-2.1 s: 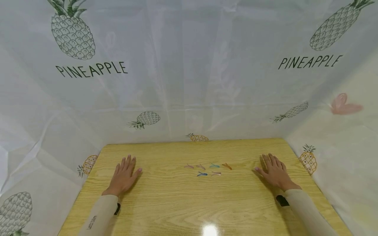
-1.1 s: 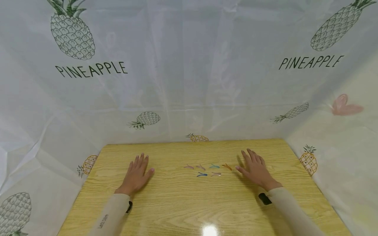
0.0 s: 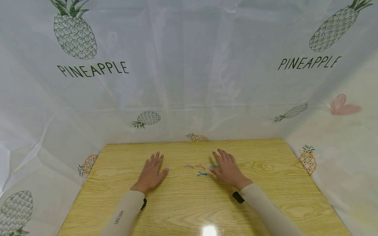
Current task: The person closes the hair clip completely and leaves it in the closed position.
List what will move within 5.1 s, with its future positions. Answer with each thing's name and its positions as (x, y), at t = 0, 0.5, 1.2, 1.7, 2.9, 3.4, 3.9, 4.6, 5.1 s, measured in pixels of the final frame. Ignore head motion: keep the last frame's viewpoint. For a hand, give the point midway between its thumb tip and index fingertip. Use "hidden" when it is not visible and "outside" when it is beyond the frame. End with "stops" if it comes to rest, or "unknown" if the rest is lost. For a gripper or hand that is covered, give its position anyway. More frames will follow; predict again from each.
pink snap hair clip: (189, 166) (189, 166) (189, 166) (189, 166) (187, 167) (186, 169) (184, 172) (182, 177) (178, 180)
left hand: (164, 163) (171, 164) (178, 166) (180, 169) (185, 172) (182, 170) (182, 176) (178, 180) (175, 184)
right hand: (213, 162) (203, 164) (196, 167) (194, 168) (193, 170) (191, 171) (189, 175) (186, 179) (181, 184)

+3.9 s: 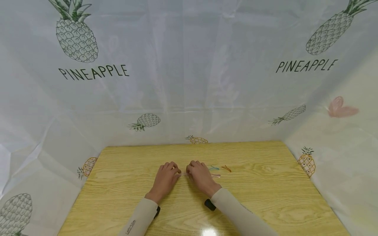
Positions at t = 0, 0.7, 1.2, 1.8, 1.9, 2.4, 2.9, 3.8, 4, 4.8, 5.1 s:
pink snap hair clip: (184, 174) (182, 179) (178, 182) (174, 184) (173, 184) (170, 179) (167, 177) (165, 175) (165, 175) hidden hidden
left hand: (181, 178) (178, 182) (175, 186) (172, 188) (172, 188) (168, 183) (165, 180) (165, 178) (165, 178) (180, 179) (186, 180)
right hand: (188, 177) (185, 181) (181, 186) (177, 187) (176, 186) (172, 182) (168, 179) (167, 176) (167, 176) (186, 171) (196, 172)

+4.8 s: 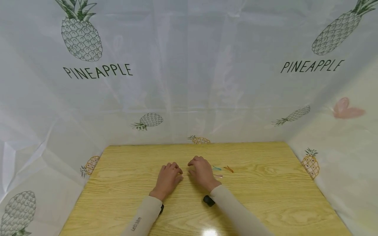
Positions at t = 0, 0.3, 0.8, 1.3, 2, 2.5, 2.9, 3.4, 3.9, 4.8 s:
blue snap hair clip: (205, 177) (205, 177) (205, 177) (204, 176) (203, 175) (198, 177) (195, 179) (194, 183) (192, 186) (191, 187)
left hand: (183, 179) (188, 180) (196, 182) (202, 182) (200, 178) (195, 181) (192, 183) (190, 187) (190, 190) (188, 192)
right hand: (189, 171) (198, 172) (208, 176) (209, 180) (208, 181) (202, 181) (199, 183) (196, 187) (195, 189) (194, 191)

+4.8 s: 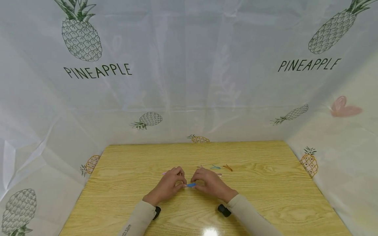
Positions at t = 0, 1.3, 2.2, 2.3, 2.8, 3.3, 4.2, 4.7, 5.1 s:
blue snap hair clip: (190, 186) (172, 179) (166, 180) stops
left hand: (187, 190) (169, 184) (163, 184) (163, 184) (162, 184) (163, 184) (184, 181) (191, 176) (196, 172)
right hand: (193, 189) (175, 184) (169, 184) (169, 184) (169, 183) (169, 184) (193, 174) (205, 171) (207, 171)

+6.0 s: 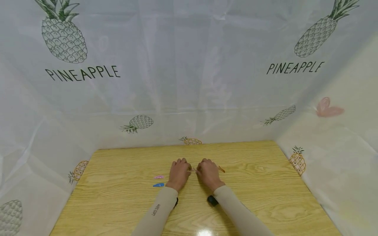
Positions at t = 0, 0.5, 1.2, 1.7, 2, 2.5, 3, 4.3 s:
light pink snap hair clip: (194, 170) (191, 171) (185, 177) (181, 184) (179, 186) (178, 188) (176, 184) (171, 177)
left hand: (192, 174) (190, 175) (183, 180) (178, 188) (176, 190) (175, 191) (173, 189) (169, 180)
right hand: (197, 174) (196, 175) (188, 181) (184, 187) (183, 189) (181, 191) (180, 187) (173, 180)

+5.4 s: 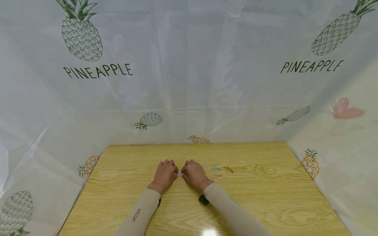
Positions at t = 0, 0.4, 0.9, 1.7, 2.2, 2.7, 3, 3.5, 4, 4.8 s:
pale pink snap hair clip: (218, 176) (218, 176) (218, 176) (218, 176) (218, 176) (217, 176) (215, 175) (205, 176) (197, 178) (191, 183)
left hand: (178, 178) (183, 178) (199, 181) (210, 181) (213, 182) (215, 182) (213, 181) (204, 178) (194, 182) (188, 188)
right hand: (182, 177) (189, 175) (206, 174) (220, 177) (221, 179) (221, 180) (219, 180) (210, 181) (201, 183) (195, 186)

